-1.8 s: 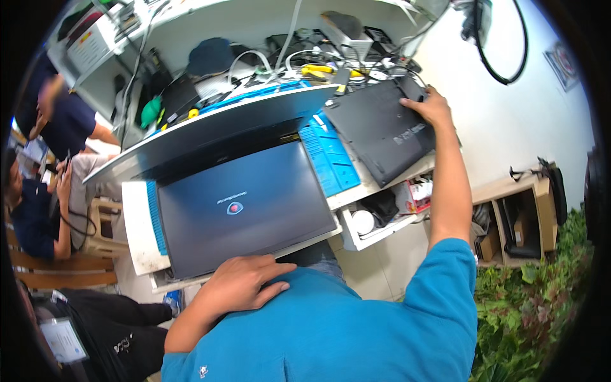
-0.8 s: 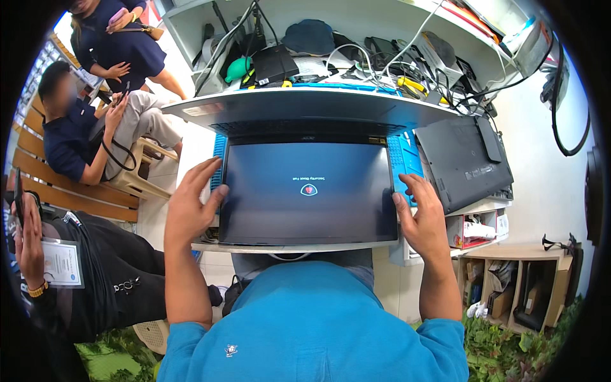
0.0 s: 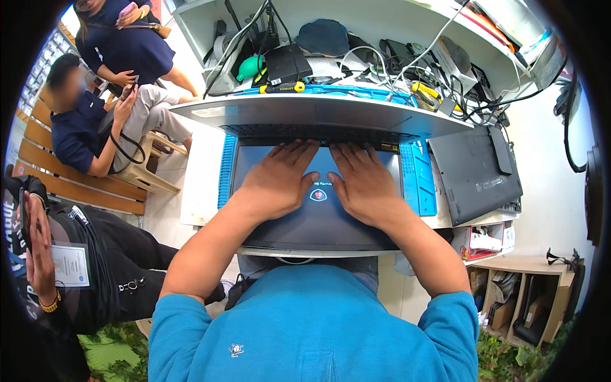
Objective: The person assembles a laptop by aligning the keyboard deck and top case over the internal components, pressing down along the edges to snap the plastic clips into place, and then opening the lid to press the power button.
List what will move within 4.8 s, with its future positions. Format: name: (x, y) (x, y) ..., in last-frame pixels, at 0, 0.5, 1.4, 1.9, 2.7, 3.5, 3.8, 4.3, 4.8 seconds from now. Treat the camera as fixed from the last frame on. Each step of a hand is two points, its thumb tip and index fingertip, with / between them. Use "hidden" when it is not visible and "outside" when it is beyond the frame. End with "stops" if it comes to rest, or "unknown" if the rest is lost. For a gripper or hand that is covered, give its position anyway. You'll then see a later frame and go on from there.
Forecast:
left hand: (314, 175)/(311, 145) (249, 168)/(250, 144) (227, 156)/(228, 144) (231, 160)/(231, 148) (223, 178)/(224, 161) (280, 315)/(303, 293) (174, 184)/(161, 140) (207, 144)/(211, 139) (211, 147)/(213, 141)
right hand: (333, 176)/(337, 149) (381, 173)/(390, 149) (405, 170)/(408, 154) (409, 158)/(413, 158) (401, 166)/(405, 159) stops

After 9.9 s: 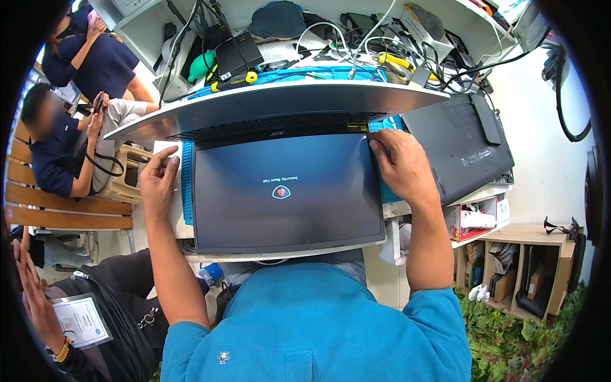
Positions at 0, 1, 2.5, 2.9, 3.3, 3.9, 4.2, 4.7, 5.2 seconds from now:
silver Acer laptop with bottom cover removed: (282, 162) (282, 162) (282, 162) (282, 162) (282, 162) (282, 162) (282, 162) (282, 161) (285, 177)
right hand: (377, 141)/(377, 140) (377, 142)/(376, 139) (377, 142)/(376, 139) (376, 143)/(376, 140) (374, 144)/(373, 142) (374, 144)/(373, 144) (387, 138)/(387, 136) (428, 107)/(431, 87) (403, 224)/(420, 194)

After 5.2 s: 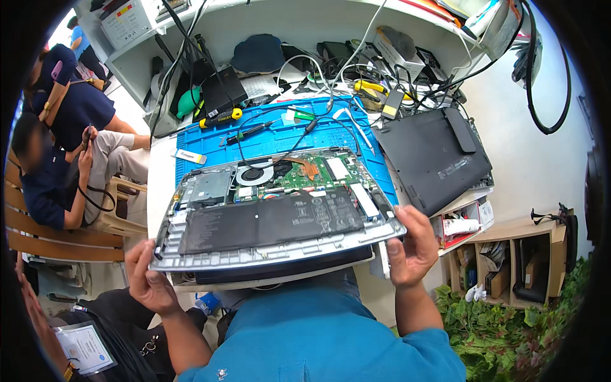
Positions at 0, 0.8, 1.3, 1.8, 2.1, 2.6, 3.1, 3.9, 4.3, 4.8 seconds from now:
silver Acer laptop with bottom cover removed: (275, 208) (273, 212) (271, 212) (268, 215) (273, 217) (273, 227) stops
left hand: (153, 272)/(149, 244) (160, 284)/(154, 252) (161, 286)/(152, 251) (134, 272)/(145, 231) (144, 256)/(159, 226) (154, 255)/(165, 233) (177, 252)/(166, 239) (170, 260)/(161, 243) (170, 258)/(161, 243) (162, 255)/(157, 245)
right hand: (386, 240)/(400, 211) (385, 245)/(400, 216) (388, 247)/(401, 217) (422, 230)/(399, 211) (410, 214)/(388, 209) (407, 211)/(386, 213) (403, 212)/(385, 212) stops

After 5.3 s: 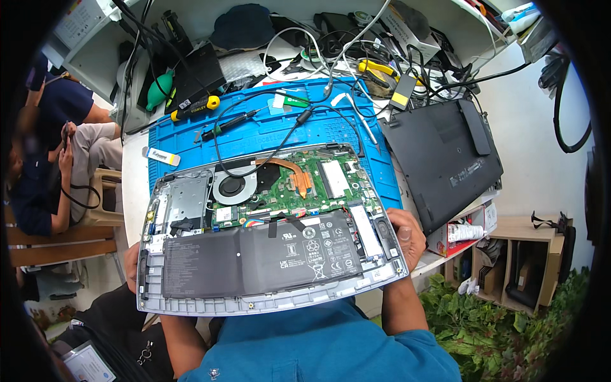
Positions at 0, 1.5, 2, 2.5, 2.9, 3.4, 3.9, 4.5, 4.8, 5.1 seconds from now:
silver Acer laptop with bottom cover removed: (264, 228) (260, 231) (262, 230) (259, 230) (251, 231) (266, 229) stops
left hand: (139, 260)/(136, 250) (146, 268)/(147, 242) (137, 266)/(144, 243) (141, 268)/(151, 241) (147, 269)/(153, 241) (131, 257)/(149, 247) (131, 258)/(136, 263) (139, 252)/(144, 253) stops

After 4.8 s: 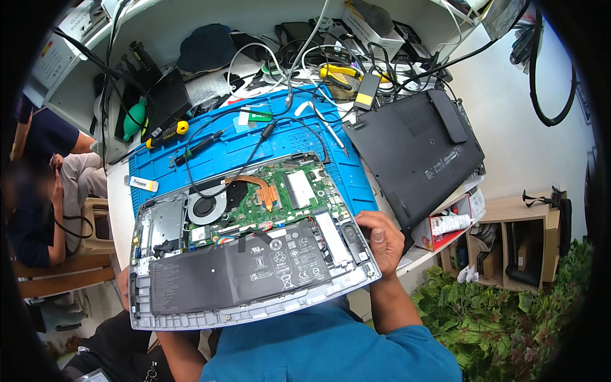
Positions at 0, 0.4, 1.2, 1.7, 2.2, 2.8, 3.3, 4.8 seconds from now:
left hand: (133, 277)/(138, 277) (133, 278)/(137, 277) (135, 276)/(139, 272) (135, 275)/(139, 271) (135, 276)/(139, 269) (136, 279)/(138, 270) (134, 280)/(137, 271) (124, 294)/(135, 261)

